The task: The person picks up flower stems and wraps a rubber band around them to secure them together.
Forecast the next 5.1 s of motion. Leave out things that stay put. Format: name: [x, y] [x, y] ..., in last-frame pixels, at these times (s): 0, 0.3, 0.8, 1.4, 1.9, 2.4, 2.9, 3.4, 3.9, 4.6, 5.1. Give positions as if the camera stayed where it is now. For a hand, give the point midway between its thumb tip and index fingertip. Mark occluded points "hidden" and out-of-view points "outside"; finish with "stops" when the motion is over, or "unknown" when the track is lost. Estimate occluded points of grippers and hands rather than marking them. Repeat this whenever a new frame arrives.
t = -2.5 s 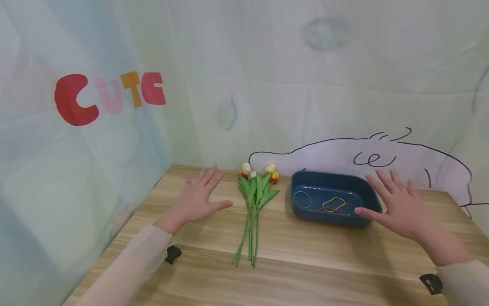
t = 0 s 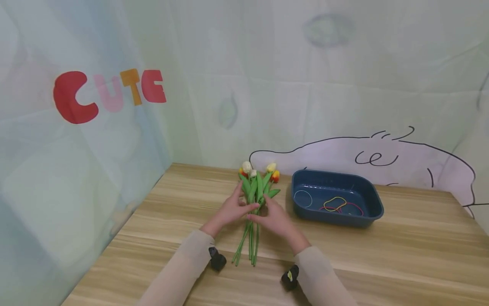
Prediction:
bunch of artificial tulips: [254, 206] [254, 206] [255, 205] [256, 206] [256, 206] [255, 204] [257, 198] [259, 191] [259, 187] [261, 191] [255, 203]
left hand: [242, 190] [243, 193] [249, 201] [251, 208] [252, 210] [252, 209] [254, 202] [258, 194] [259, 190] [263, 195] [259, 208]
right hand: [244, 201] [243, 204] [242, 211] [244, 212] [247, 212] [246, 211] [246, 204] [255, 195] [260, 205] [263, 221] [263, 236]

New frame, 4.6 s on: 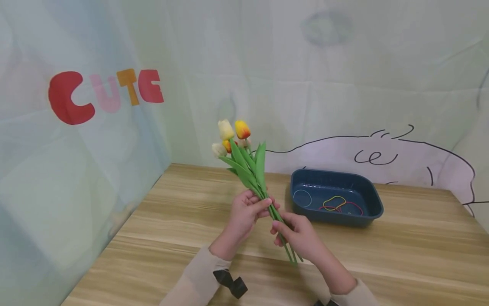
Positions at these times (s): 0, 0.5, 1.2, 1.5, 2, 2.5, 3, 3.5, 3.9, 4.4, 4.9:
bunch of artificial tulips: [260, 191] [254, 203] [249, 212] [246, 209] [240, 205] stops
left hand: [262, 195] [258, 208] [257, 221] [256, 216] [249, 211] [245, 209] stops
right hand: [262, 222] [262, 237] [263, 245] [264, 238] [288, 201] [316, 175] [322, 178] [324, 191] [325, 196] [325, 200] [325, 200]

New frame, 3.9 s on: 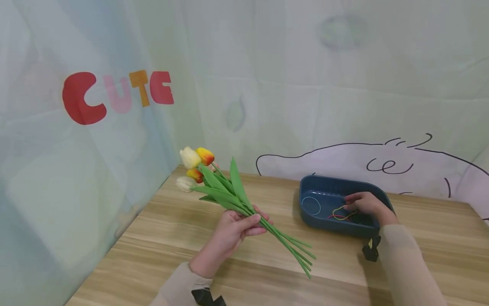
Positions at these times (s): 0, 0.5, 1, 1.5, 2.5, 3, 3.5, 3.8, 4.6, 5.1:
yellow rubber band: [344, 212] [343, 214] [342, 214] [342, 212] [338, 212] [332, 204] [341, 217] [341, 227] [329, 245] [312, 248]
right hand: [335, 203] [335, 208] [335, 208] [333, 205] [321, 201] [323, 194] [330, 200] [332, 213] [324, 229] [305, 226]

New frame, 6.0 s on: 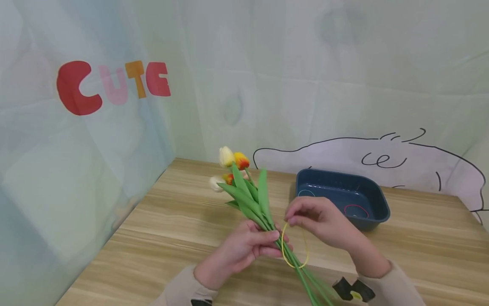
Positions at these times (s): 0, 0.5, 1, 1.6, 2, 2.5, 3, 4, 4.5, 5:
bunch of artificial tulips: [267, 224] [273, 233] [272, 240] [258, 220] [248, 197] [241, 193] [253, 200] [255, 206] [236, 189] [230, 185]
yellow rubber band: [295, 246] [292, 247] [294, 261] [295, 246] [277, 212] [269, 220] [282, 225] [296, 213] [269, 211] [261, 221]
left hand: [272, 233] [276, 243] [272, 261] [256, 233] [251, 197] [248, 194] [260, 204] [256, 214] [237, 189] [237, 186]
right hand: [279, 220] [276, 218] [292, 230] [312, 237] [283, 233] [258, 246] [277, 231] [319, 188] [280, 222] [254, 253]

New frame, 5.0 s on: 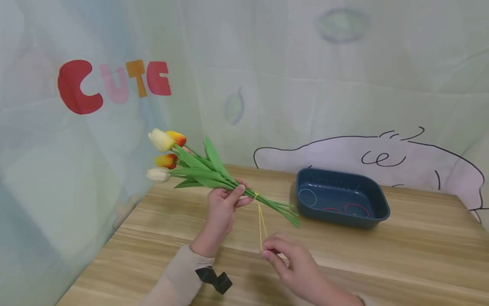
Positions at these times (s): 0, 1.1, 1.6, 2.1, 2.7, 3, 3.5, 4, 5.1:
bunch of artificial tulips: [230, 184] [236, 186] [224, 181] [244, 190] [237, 188] [230, 186] [236, 186] [239, 188] [240, 191]
yellow rubber band: [261, 218] [261, 213] [257, 206] [270, 221] [263, 212] [264, 206] [268, 216] [271, 218] [274, 221]
left hand: [237, 185] [238, 190] [229, 181] [248, 196] [238, 189] [234, 186] [240, 190] [241, 191] [243, 193]
right hand: [254, 251] [268, 225] [254, 239] [280, 226] [270, 228] [255, 237] [281, 234] [289, 243] [285, 238]

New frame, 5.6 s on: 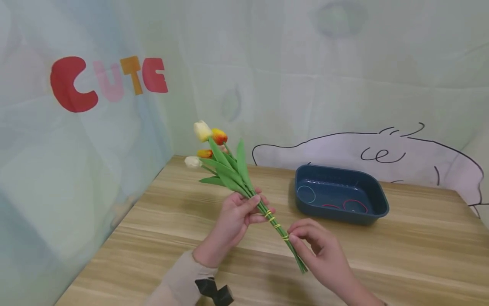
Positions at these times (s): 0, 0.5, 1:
bunch of artificial tulips: [249, 193] [257, 188] [260, 175]
yellow rubber band: [277, 226] [278, 225] [275, 212]
left hand: [253, 194] [258, 192] [260, 181]
right hand: [279, 237] [278, 237] [278, 227]

